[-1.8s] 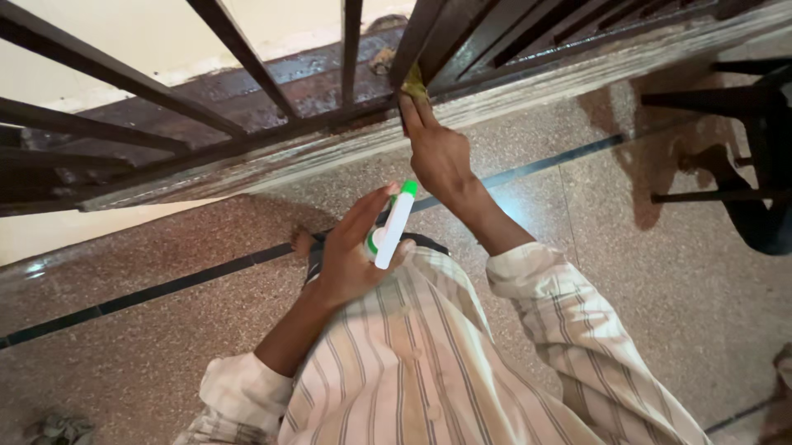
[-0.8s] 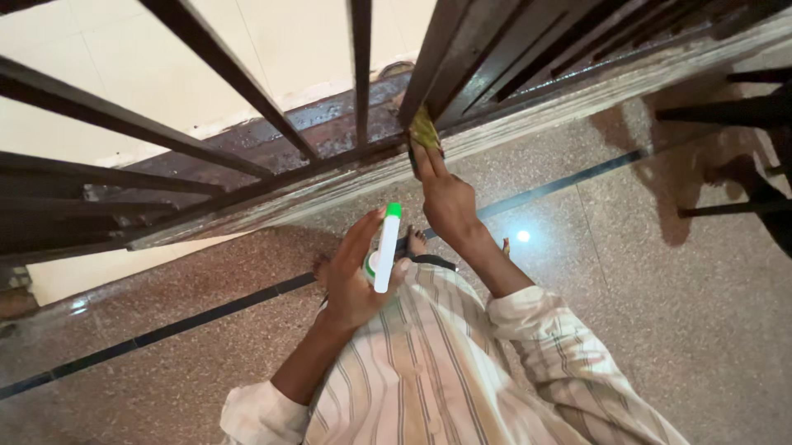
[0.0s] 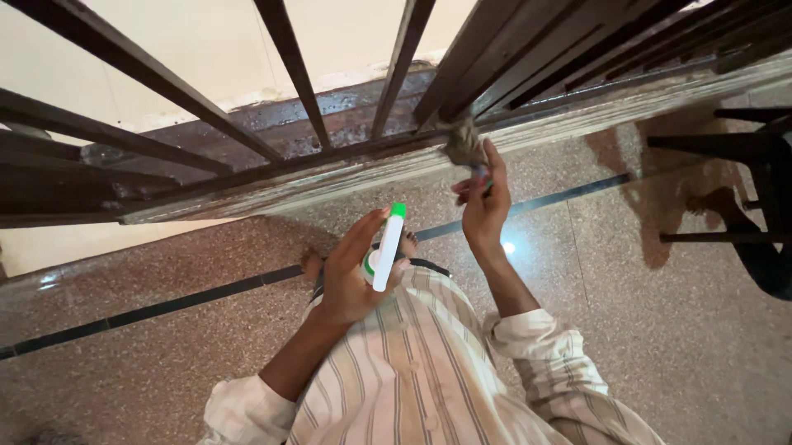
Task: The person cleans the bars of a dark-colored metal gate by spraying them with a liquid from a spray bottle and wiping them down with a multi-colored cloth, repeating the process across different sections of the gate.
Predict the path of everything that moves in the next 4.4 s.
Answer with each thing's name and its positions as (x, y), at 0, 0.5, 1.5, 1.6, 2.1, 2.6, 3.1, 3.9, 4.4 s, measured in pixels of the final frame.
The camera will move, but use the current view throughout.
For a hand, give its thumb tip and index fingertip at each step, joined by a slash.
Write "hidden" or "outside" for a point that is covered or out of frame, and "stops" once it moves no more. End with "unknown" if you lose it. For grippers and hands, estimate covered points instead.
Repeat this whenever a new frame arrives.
white spray bottle with green nozzle: (385, 253) (383, 256) (384, 258) (382, 259) (378, 260) (375, 262) (384, 260) (378, 265) (362, 267)
multi-colored cloth: (465, 145) (453, 140) (402, 142) (399, 101) (418, 136) (418, 138) (416, 95) (420, 150) (401, 180)
left hand: (404, 263)/(384, 214) (403, 265)/(382, 214) (401, 269)/(386, 218) (401, 264)/(382, 216) (394, 269)/(376, 219) (391, 272)/(374, 222) (400, 271)/(385, 221) (394, 274)/(379, 224) (376, 275)/(356, 229)
right hand: (472, 180)/(471, 157) (447, 167)/(438, 149) (388, 164)/(391, 140) (388, 155)/(390, 120) (383, 147)/(390, 129) (417, 170)/(414, 152) (423, 146)/(420, 110) (407, 169)/(404, 140) (404, 188)/(402, 163)

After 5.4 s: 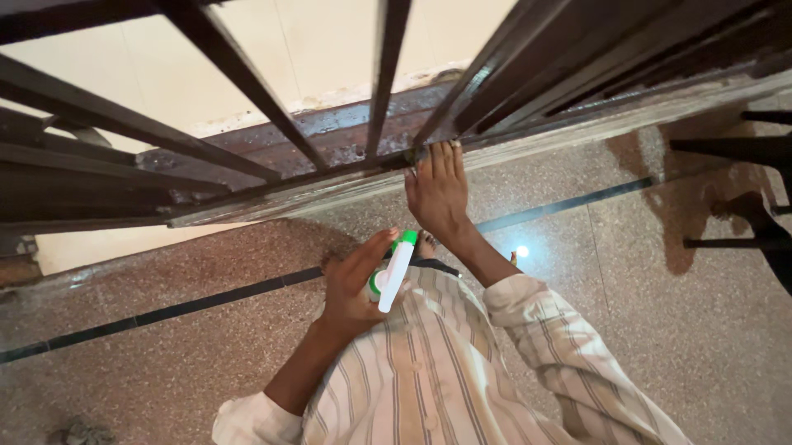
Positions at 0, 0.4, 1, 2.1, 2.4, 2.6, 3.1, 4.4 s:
white spray bottle with green nozzle: (392, 276) (374, 281) (334, 322) (364, 299) (338, 307) (356, 299) (395, 295) (362, 246)
multi-colored cloth: (423, 153) (373, 138) (206, 143) (282, 133) (219, 134) (263, 139) (399, 99) (414, 190)
left hand: (407, 284)/(393, 232) (392, 287)/(375, 238) (359, 316)/(340, 264) (381, 306)/(368, 251) (359, 310)/(341, 257) (373, 305)/(363, 251) (412, 301)/(409, 250) (386, 267)/(380, 216)
right hand: (410, 168)/(426, 144) (372, 195)/(368, 179) (221, 188)/(188, 152) (288, 203)/(280, 168) (233, 194)/(196, 151) (280, 197)/(255, 158) (377, 154)/(389, 117) (424, 192)/(418, 170)

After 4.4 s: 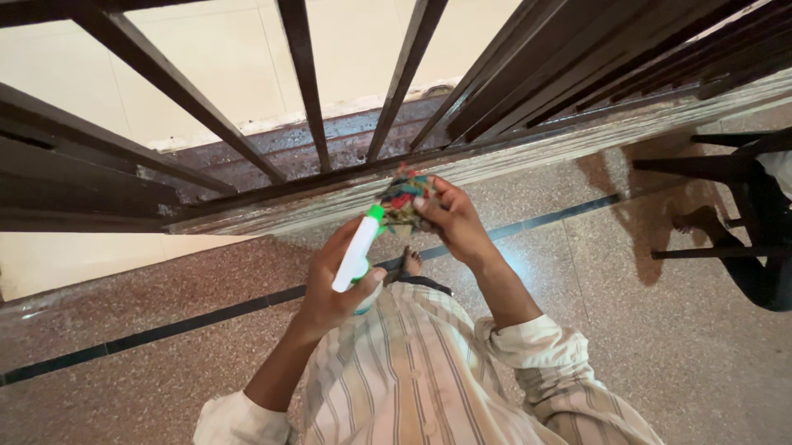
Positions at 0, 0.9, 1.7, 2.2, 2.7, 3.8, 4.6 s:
white spray bottle with green nozzle: (356, 255) (351, 268) (359, 282) (363, 280) (363, 277) (359, 258) (341, 208)
multi-colored cloth: (406, 200) (420, 206) (420, 241) (419, 268) (423, 282) (373, 141) (377, 146)
left hand: (380, 275)/(374, 226) (377, 285)/(371, 278) (385, 299)/(383, 259) (382, 303)/(380, 286) (384, 301)/(395, 261) (380, 270)/(377, 242) (363, 210)/(325, 177)
right hand: (415, 203)/(409, 183) (448, 185)/(423, 182) (434, 211)/(413, 200) (412, 249)/(402, 244) (441, 285)/(426, 282) (363, 128)/(363, 132) (368, 144)/(367, 137)

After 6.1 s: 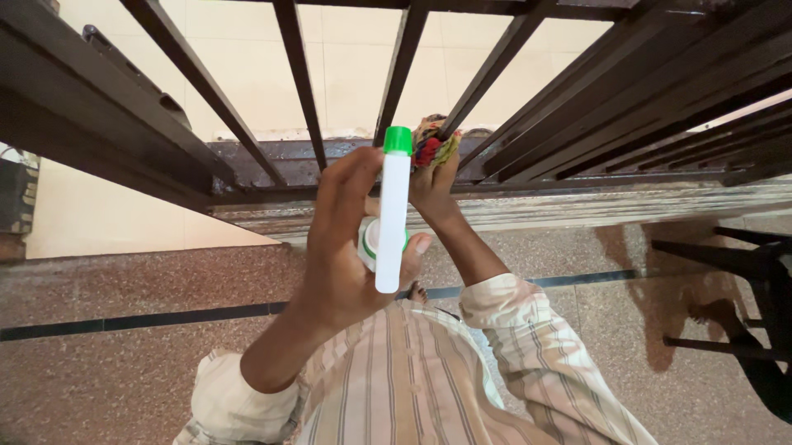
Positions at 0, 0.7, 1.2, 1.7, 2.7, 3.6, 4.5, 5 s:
white spray bottle with green nozzle: (390, 222) (392, 229) (387, 230) (378, 263) (370, 285) (359, 294) (347, 294) (350, 300)
multi-colored cloth: (433, 143) (434, 143) (434, 144) (494, 178) (381, 154) (381, 180) (357, 169) (414, 174)
left hand: (425, 236)/(378, 152) (425, 240)/(383, 165) (416, 241)/(373, 169) (398, 271)/(368, 209) (393, 288)/(363, 227) (379, 298)/(351, 241) (370, 303)/(355, 247) (368, 307)/(344, 253)
right hand: (425, 147)/(426, 129) (423, 145)/(424, 129) (425, 144)/(429, 124) (455, 192)/(498, 165) (366, 150)/(374, 130) (373, 183)/(363, 172) (344, 174)/(341, 161) (417, 181)/(417, 152)

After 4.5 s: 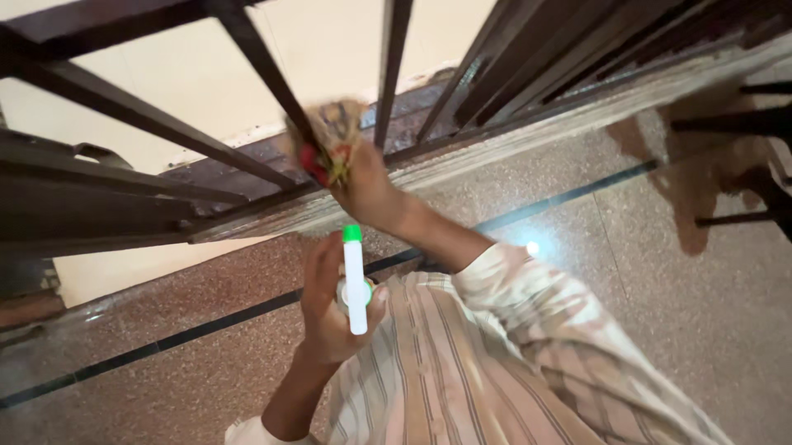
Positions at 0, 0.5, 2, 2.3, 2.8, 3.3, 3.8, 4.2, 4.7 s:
white spray bottle with green nozzle: (355, 286) (360, 291) (383, 285) (387, 279) (393, 276) (390, 277) (390, 279) (400, 276) (391, 285)
multi-colored cloth: (327, 151) (388, 139) (379, 139) (395, 67) (392, 89) (377, 148) (399, 70) (406, 75) (383, 141)
left hand: (381, 287)/(348, 236) (381, 291)/(338, 246) (404, 287)/(366, 234) (406, 285)/(372, 231) (412, 282)/(381, 226) (409, 281)/(376, 227) (411, 282)/(378, 225) (415, 286)/(386, 227) (410, 287)/(377, 234)
right hand: (315, 160)/(307, 148) (392, 146)/(385, 113) (361, 133)/(367, 130) (365, 66)/(367, 34) (364, 99)/(366, 76) (355, 161)/(368, 128) (369, 55)/(361, 11) (369, 91)/(448, 51) (358, 133)/(371, 141)

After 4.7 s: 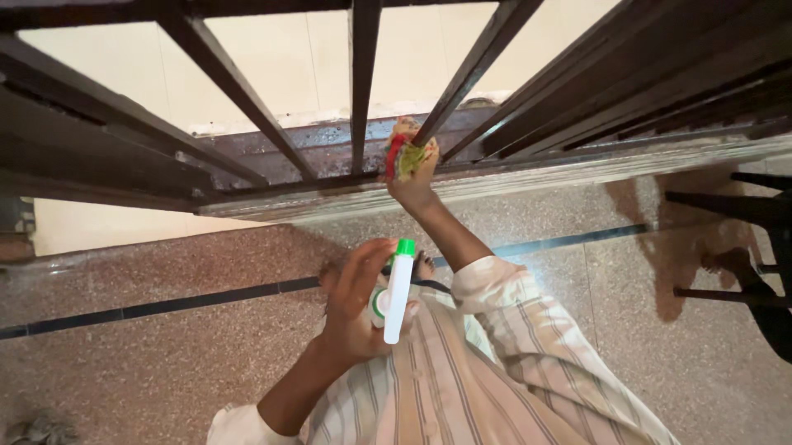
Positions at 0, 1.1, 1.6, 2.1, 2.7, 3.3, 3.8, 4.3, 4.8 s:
white spray bottle with green nozzle: (395, 298) (396, 298) (391, 301) (385, 310) (366, 314) (378, 307) (393, 308) (396, 305) (401, 306)
multi-colored cloth: (407, 155) (394, 149) (458, 71) (385, 156) (483, 201) (405, 203) (530, 130) (464, 62) (417, 146)
left hand: (412, 304)/(391, 246) (412, 304)/(391, 243) (410, 305)/(388, 247) (403, 315)/(378, 257) (386, 319)/(359, 262) (396, 312)/(381, 255) (409, 316)/(400, 256) (413, 312)/(403, 255) (415, 312)/(405, 255)
right hand: (385, 142)/(396, 152) (380, 144)/(389, 143) (436, 67)/(490, 23) (368, 148)/(374, 157) (517, 208)/(486, 178) (396, 209)/(400, 226) (505, 128)/(540, 101) (449, 70)/(472, 46) (405, 137)/(411, 133)

